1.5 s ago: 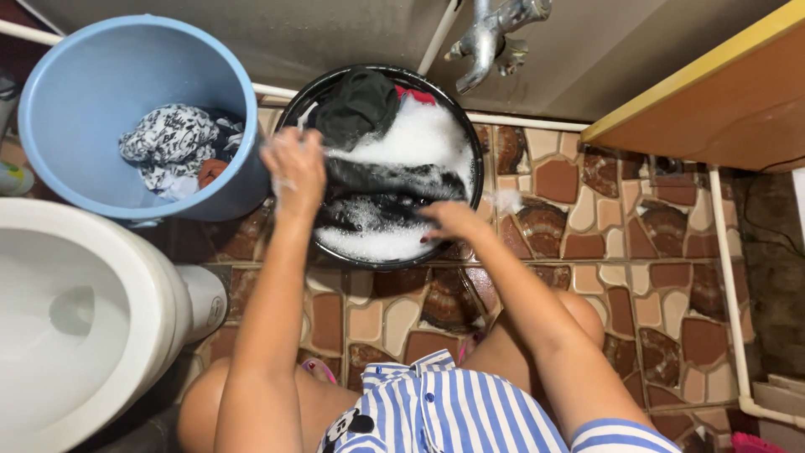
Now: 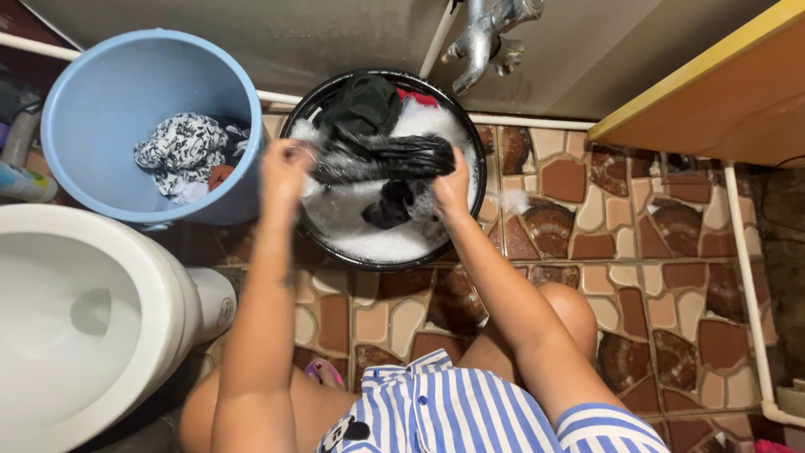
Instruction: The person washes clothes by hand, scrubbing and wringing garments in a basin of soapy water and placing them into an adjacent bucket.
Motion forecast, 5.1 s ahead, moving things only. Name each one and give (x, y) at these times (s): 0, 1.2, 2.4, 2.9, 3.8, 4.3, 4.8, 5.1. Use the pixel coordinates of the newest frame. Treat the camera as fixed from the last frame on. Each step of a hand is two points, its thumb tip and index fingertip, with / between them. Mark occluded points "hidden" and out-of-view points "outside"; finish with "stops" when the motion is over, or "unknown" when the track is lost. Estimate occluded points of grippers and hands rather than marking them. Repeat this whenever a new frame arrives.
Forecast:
black garment: (384, 161) (413, 198) (403, 195) (404, 197) (398, 213) (206, 135) (204, 154) (204, 154)
small gray-brown garment: hidden hidden hidden hidden hidden hidden (437, 225) (415, 170)
left hand: (311, 142)/(307, 136) (390, 178)/(396, 183) (378, 156)/(403, 169) (384, 172)/(376, 160) (391, 185)/(390, 172) (147, 132)/(140, 138) (277, 146)/(258, 130) (395, 220)/(391, 177)
right hand: (424, 161)/(428, 149) (428, 180)/(413, 183) (390, 203)/(404, 182) (417, 173)/(397, 177) (396, 196)/(387, 202) (429, 195)/(442, 186) (425, 209)/(432, 189) (440, 159)/(436, 147)

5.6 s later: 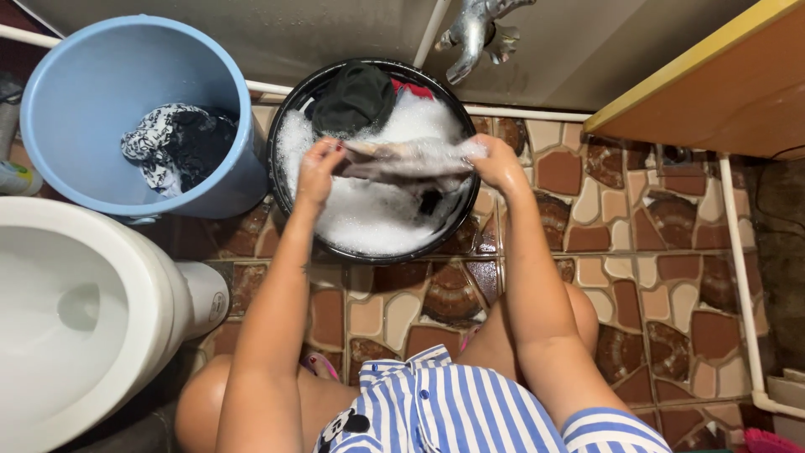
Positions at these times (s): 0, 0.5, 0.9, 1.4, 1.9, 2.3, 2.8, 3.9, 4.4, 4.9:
small gray-brown garment: (405, 164) (392, 177) (362, 201) (383, 195) (410, 198) (399, 204) (423, 154) (362, 184) (368, 145) (362, 135)
left hand: (345, 151)/(348, 147) (300, 143)/(303, 152) (357, 213)/(357, 187) (375, 208)/(382, 183) (347, 144)/(354, 142) (364, 189)/(367, 187) (376, 184)/(377, 153) (363, 168)/(358, 162) (369, 131)/(366, 118) (349, 112)/(358, 112)
right hand: (467, 156)/(466, 147) (469, 146)/(469, 139) (381, 217)/(376, 215) (394, 194)/(381, 187) (427, 171)/(431, 138) (430, 209)/(417, 191) (452, 128)/(444, 124) (372, 203)/(380, 165) (368, 182)/(374, 149) (367, 166)/(373, 135)

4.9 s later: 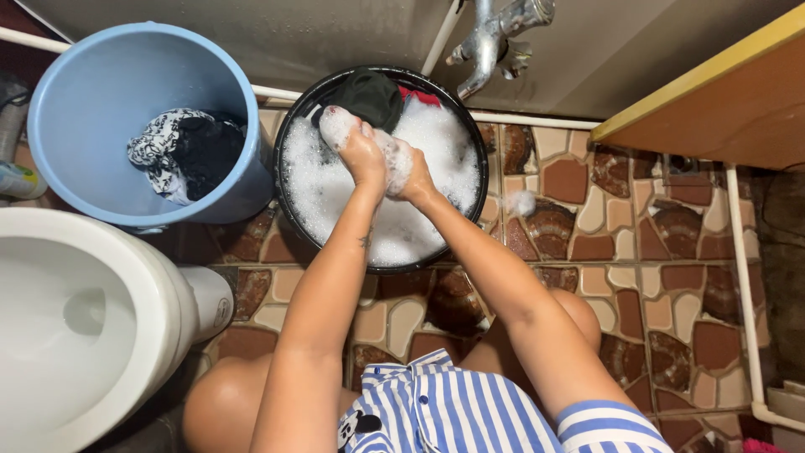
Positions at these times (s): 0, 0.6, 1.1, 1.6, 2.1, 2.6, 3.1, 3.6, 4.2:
small gray-brown garment: (371, 146) (150, 113) (170, 196) stops
red, white and black garment: (420, 97) (420, 97) (413, 189) (475, 105) (390, 163) (417, 120) (400, 146) (387, 174) (422, 135)
left hand: (357, 121)/(365, 121) (179, 104)/(137, 90) (405, 161)/(420, 137) (401, 161)/(406, 143) (301, 147)/(293, 131) (297, 40)/(276, 11) (300, 66)/(298, 67) (396, 208)/(381, 163) (426, 168)/(426, 139)
right hand: (373, 174)/(380, 144) (421, 213)/(419, 198) (414, 169)/(408, 159) (499, 70)/(506, 42) (475, 138)/(486, 120) (531, 59)/(539, 36) (543, 90)/(539, 76) (428, 167)/(425, 166) (403, 164)/(404, 149)

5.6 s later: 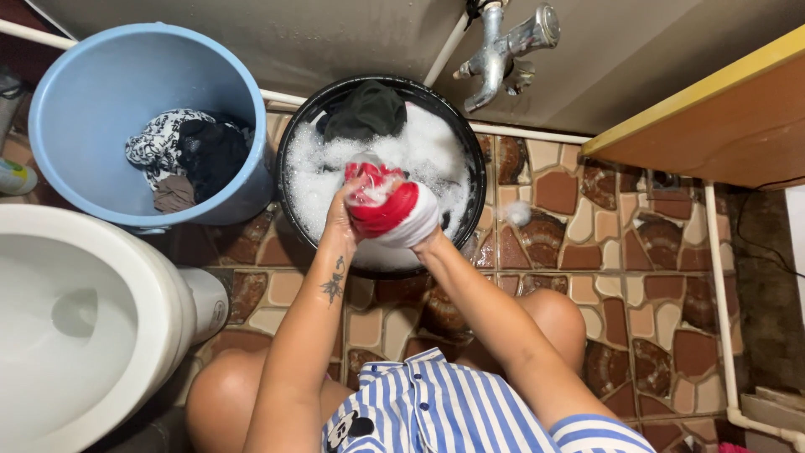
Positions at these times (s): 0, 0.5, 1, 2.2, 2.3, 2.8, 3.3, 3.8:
red, white and black garment: (390, 208) (392, 197) (375, 193) (256, 133) (204, 115) (211, 154) stops
black garment: hidden hidden hidden hidden hidden (404, 205) (427, 142) (367, 169)
left hand: (364, 179)/(372, 178) (355, 182)/(368, 176) (359, 185)/(341, 173) (189, 118)/(207, 104) (145, 111)/(132, 110) (391, 180)/(392, 141) (370, 164)/(380, 133) (352, 137)/(376, 137)
right hand: (390, 195)/(381, 190) (429, 174)/(430, 161) (394, 178)/(393, 169) (419, 225)/(428, 211) (431, 241)/(432, 225) (396, 180)/(388, 173) (468, 73)/(469, 75) (424, 151)/(413, 155)

